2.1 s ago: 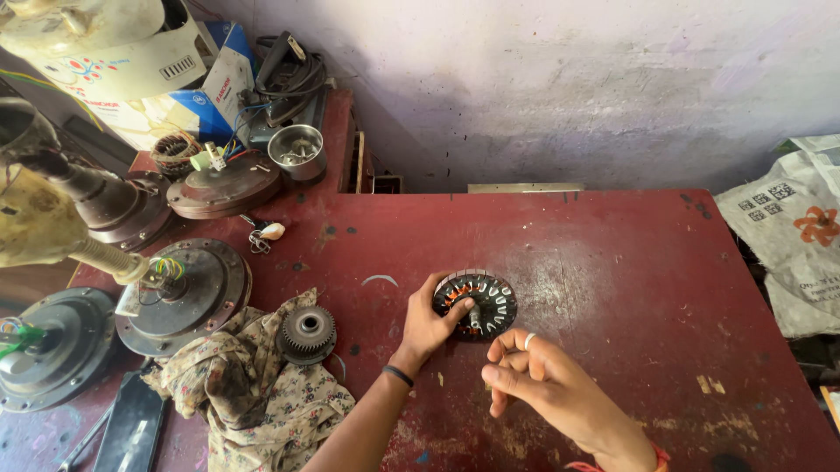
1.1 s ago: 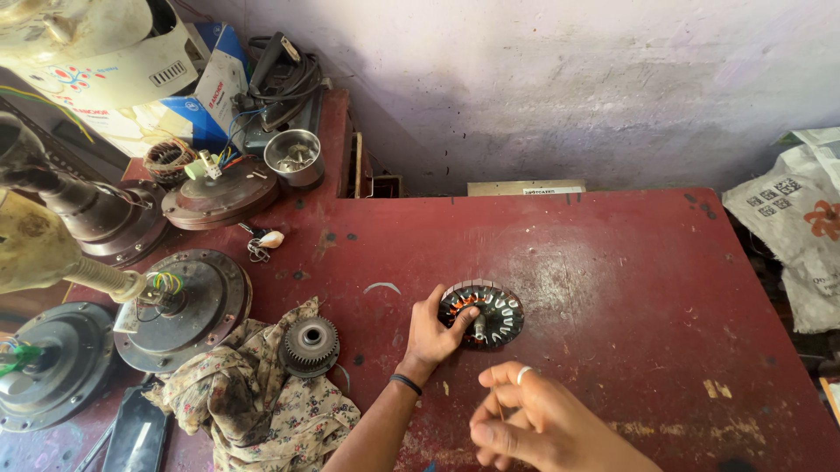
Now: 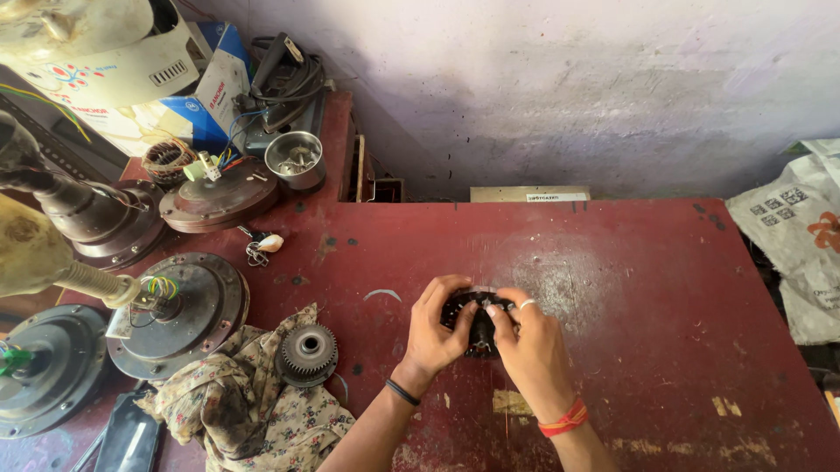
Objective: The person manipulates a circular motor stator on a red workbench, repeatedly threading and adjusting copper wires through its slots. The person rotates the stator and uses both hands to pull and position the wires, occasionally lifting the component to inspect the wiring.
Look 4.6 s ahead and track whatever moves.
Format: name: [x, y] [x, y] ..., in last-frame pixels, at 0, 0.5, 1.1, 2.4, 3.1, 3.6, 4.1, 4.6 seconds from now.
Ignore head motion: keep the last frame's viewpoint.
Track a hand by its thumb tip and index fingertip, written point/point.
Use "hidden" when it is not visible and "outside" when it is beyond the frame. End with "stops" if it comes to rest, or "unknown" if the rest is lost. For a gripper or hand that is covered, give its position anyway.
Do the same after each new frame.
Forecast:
round black motor stator: [478, 321] [488, 322] [494, 327] [498, 322] [494, 323] stops
thin copper wire: hidden hidden [516, 384] hidden hidden [509, 390] [515, 434] [512, 436]
left hand: [473, 305]/[467, 282] [483, 315]/[479, 319] [493, 301]/[478, 286] [497, 296]/[488, 287] [478, 311]/[486, 285] [479, 301]/[479, 284] stops
right hand: [494, 308]/[496, 300] [504, 334]/[506, 336] [508, 299]/[512, 296] [513, 279]/[508, 285] [502, 275]/[497, 281] [514, 318]/[516, 315] [506, 329]/[509, 329] [502, 316]/[500, 317]

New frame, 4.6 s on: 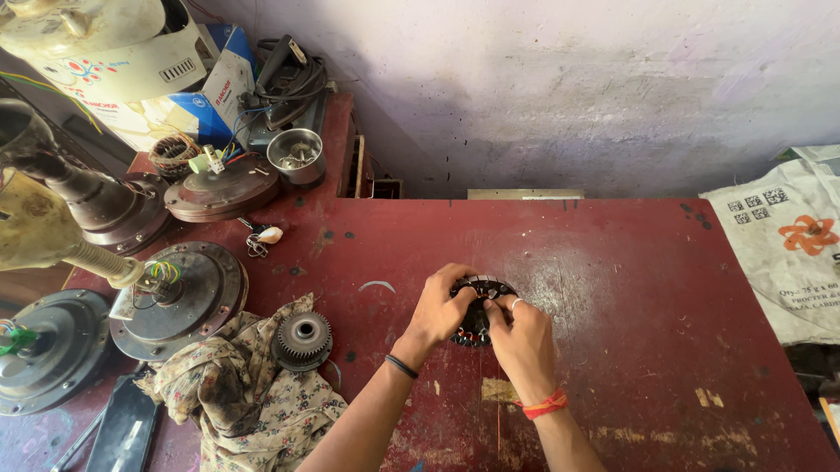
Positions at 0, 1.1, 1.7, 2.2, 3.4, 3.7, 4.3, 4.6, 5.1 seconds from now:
round black motor stator: [480, 312] [480, 310] [479, 309] [477, 312] [478, 312] [480, 311] [471, 310] [446, 323] [446, 330]
thin copper wire: [499, 417] hidden hidden hidden [496, 361] stops
left hand: [472, 292]/[474, 279] [470, 293]/[471, 278] [473, 294]/[476, 274] [476, 299]/[476, 283] [471, 293]/[478, 289] [474, 294]/[479, 293] [463, 280]/[461, 263] [451, 279]/[456, 278] [454, 289]/[464, 284]
right hand: [492, 305]/[491, 306] [488, 323]/[492, 337] [479, 344]/[489, 358] [440, 409]/[446, 401] [494, 294]/[500, 278] [494, 293]/[503, 279] [494, 307]/[494, 282] [473, 315]/[464, 301] [471, 306]/[467, 309]

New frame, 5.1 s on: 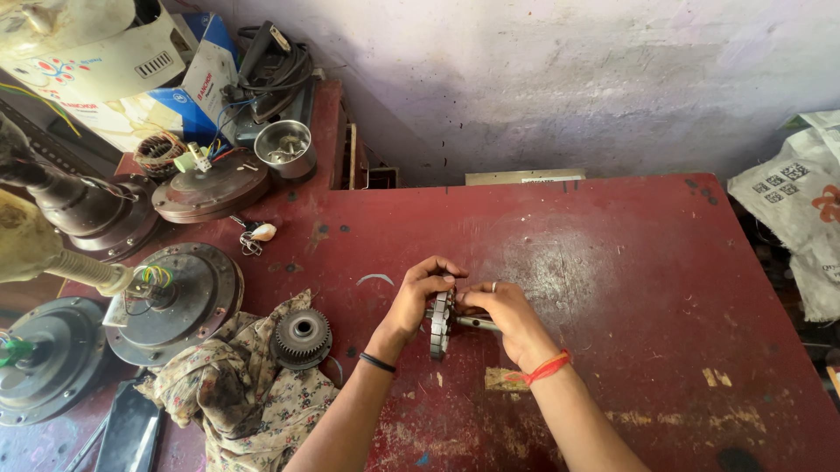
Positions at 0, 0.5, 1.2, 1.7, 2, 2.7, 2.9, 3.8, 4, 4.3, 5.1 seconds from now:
round black motor stator: [441, 321] [443, 317] [456, 316] [467, 300] [464, 300] [471, 299] [470, 299] [466, 302] [466, 303] [466, 307] [465, 300]
thin copper wire: [491, 354] [491, 354] [491, 354] [491, 354] hidden hidden hidden hidden hidden [437, 312] [434, 263]
left hand: [448, 279]/[458, 274] [452, 276]/[458, 279] [456, 273]/[458, 280] [447, 269]/[439, 272] [479, 306]/[464, 312] [483, 420]/[494, 434] [479, 425]/[493, 432] [443, 362]/[468, 357] [432, 382]/[455, 388] [420, 312]/[440, 322] [421, 226]/[432, 250]
right hand: [466, 296]/[462, 299] [466, 294]/[461, 300] [470, 290]/[467, 286] [483, 289]/[481, 267] [481, 278]/[478, 263] [494, 276]/[489, 264] [493, 277]/[488, 265] [485, 281]/[482, 270] [485, 281]/[481, 269] [490, 283]/[472, 268] [468, 300]/[468, 291]

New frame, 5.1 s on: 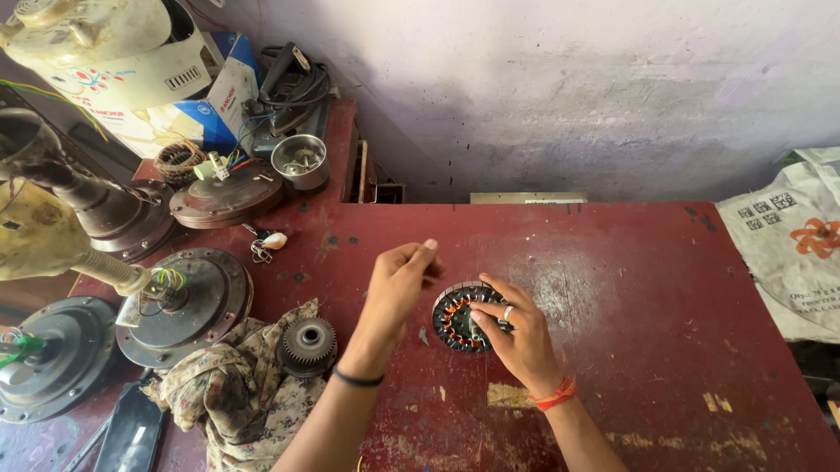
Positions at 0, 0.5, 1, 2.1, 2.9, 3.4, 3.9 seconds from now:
thin copper wire: [442, 279] [418, 343] [393, 407] [469, 308] [441, 320] [464, 280] [475, 272]
left hand: [430, 243]/[441, 267] [432, 257]/[420, 277] [452, 331]/[444, 343] [460, 314]/[468, 313] [439, 321]/[443, 332] [458, 270]/[470, 272] [475, 265]/[477, 276]

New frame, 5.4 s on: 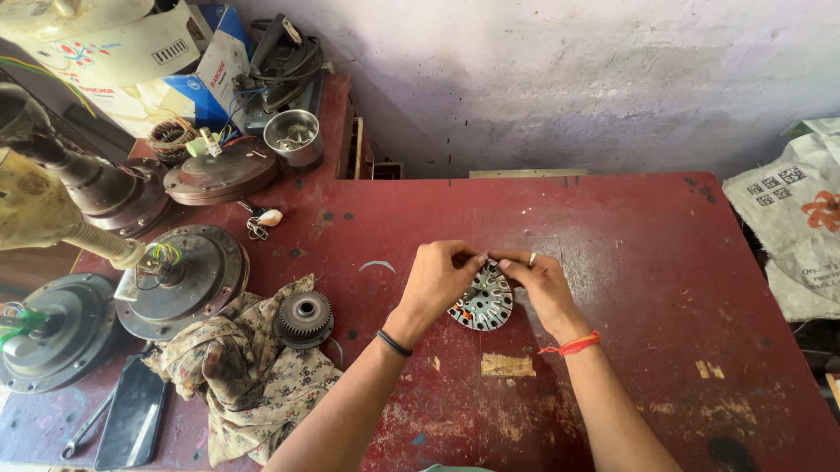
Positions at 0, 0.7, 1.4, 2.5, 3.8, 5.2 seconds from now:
left hand: [480, 258]/[477, 255] [470, 267]/[470, 272] [460, 283]/[460, 268] [452, 312]/[458, 306] [458, 291]/[444, 271] [482, 277]/[480, 262]
right hand: [501, 267]/[493, 258] [499, 256]/[492, 256] [498, 264]/[487, 269] [488, 284]/[501, 261] [491, 288]/[493, 267] [497, 275]/[494, 268]

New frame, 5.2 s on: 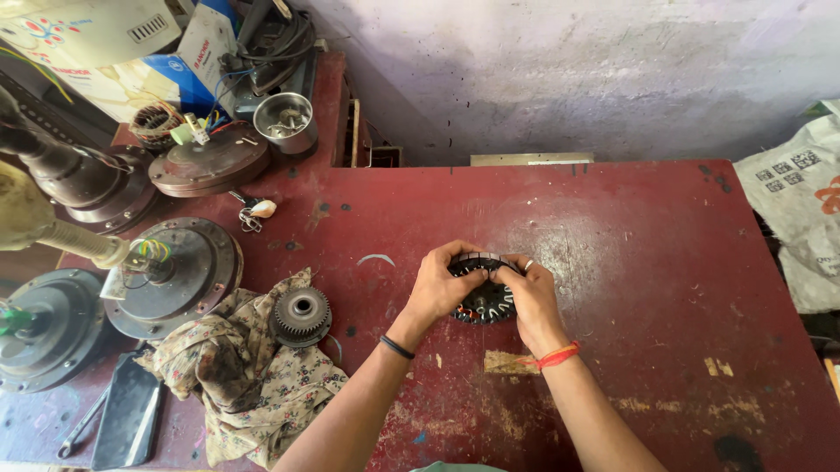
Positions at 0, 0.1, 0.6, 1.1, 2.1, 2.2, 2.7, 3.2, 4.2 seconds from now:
thin copper wire: hidden hidden hidden hidden hidden hidden hidden [387, 312] [375, 337]
left hand: [482, 275]/[480, 258] [480, 274]/[479, 259] [454, 269]/[449, 246] [461, 274]/[463, 256] [458, 270]/[464, 255] [458, 270]/[464, 257] [462, 281]/[467, 264] [464, 297]/[458, 288] [359, 333]/[359, 335]
right hand: [498, 272]/[494, 264] [498, 276]/[495, 265] [483, 286]/[474, 271] [485, 286]/[484, 260] [488, 285]/[483, 258] [488, 286]/[483, 258] [480, 275]/[484, 257] stops

